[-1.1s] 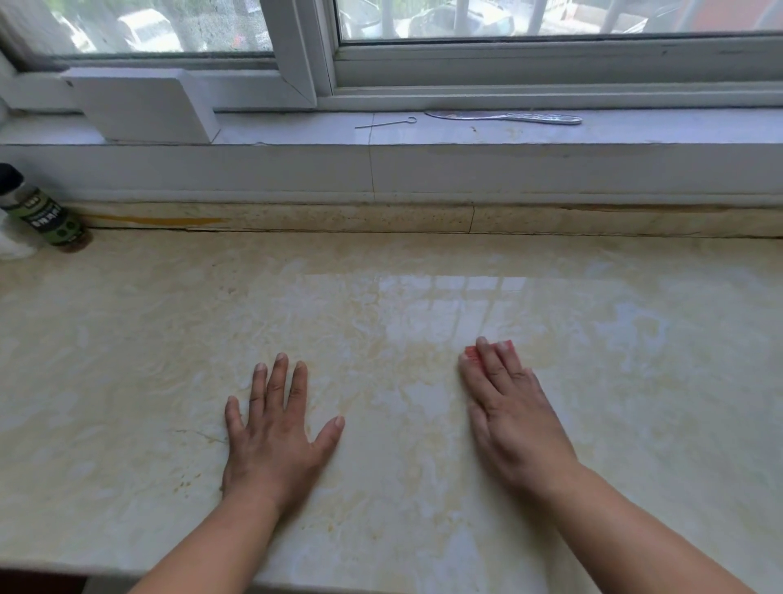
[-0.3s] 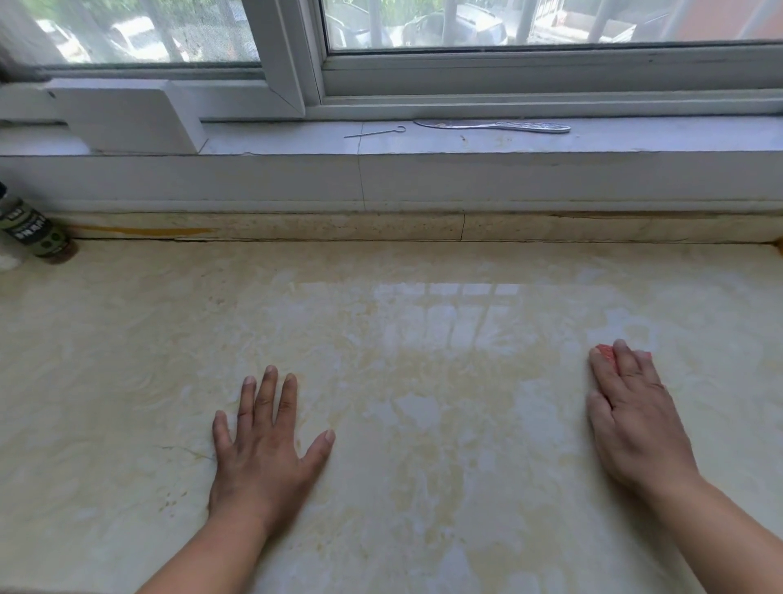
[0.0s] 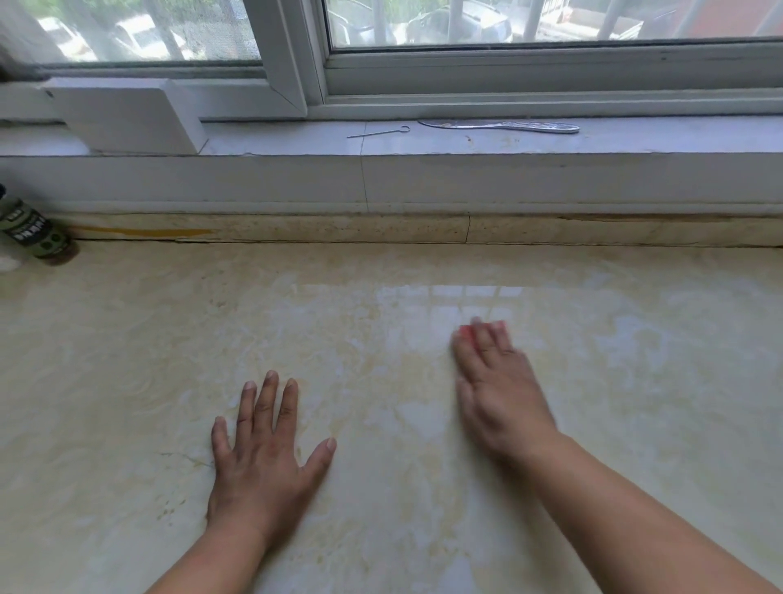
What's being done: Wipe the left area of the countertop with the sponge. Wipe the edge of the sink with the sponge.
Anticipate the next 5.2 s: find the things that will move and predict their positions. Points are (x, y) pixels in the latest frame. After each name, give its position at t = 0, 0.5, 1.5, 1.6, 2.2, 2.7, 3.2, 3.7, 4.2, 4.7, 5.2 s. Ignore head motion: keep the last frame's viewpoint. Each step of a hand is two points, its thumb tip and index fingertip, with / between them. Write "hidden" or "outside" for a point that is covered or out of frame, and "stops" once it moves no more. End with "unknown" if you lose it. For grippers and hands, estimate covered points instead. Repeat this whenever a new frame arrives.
pink-red sponge: (482, 336) (602, 298) (456, 378) (537, 372) (638, 428) (698, 484) outside hidden hidden outside outside
left hand: (325, 439)/(285, 378) (328, 437)/(285, 377) (316, 436)/(282, 378) (318, 437)/(283, 377) (344, 435)/(315, 386) (526, 489)/(498, 389) outside outside outside outside outside
right hand: (462, 369)/(462, 324) (590, 332)/(590, 304) (460, 426)/(436, 374) (537, 418)/(517, 364) (640, 468)/(599, 407) (722, 524)/(699, 426) outside unknown

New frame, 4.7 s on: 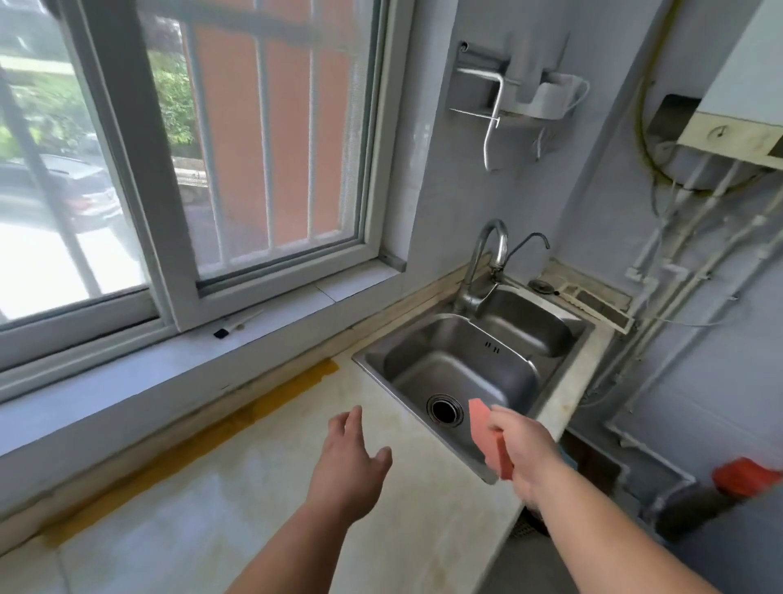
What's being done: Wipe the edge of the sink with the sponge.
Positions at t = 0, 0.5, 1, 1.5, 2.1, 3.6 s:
pink-red sponge: (489, 437) (455, 385) (444, 405) (417, 418) (414, 424) (416, 432)
left hand: (385, 438)/(353, 398) (385, 410)/(349, 389) (408, 412)/(376, 397) (411, 423)/(379, 406) (412, 423)/(380, 406) (408, 438)/(375, 422)
right hand: (486, 423)/(484, 437) (450, 376)/(452, 378) (429, 397)/(439, 404) (424, 422)/(412, 411) (416, 428)/(404, 420) (419, 437)/(402, 424)

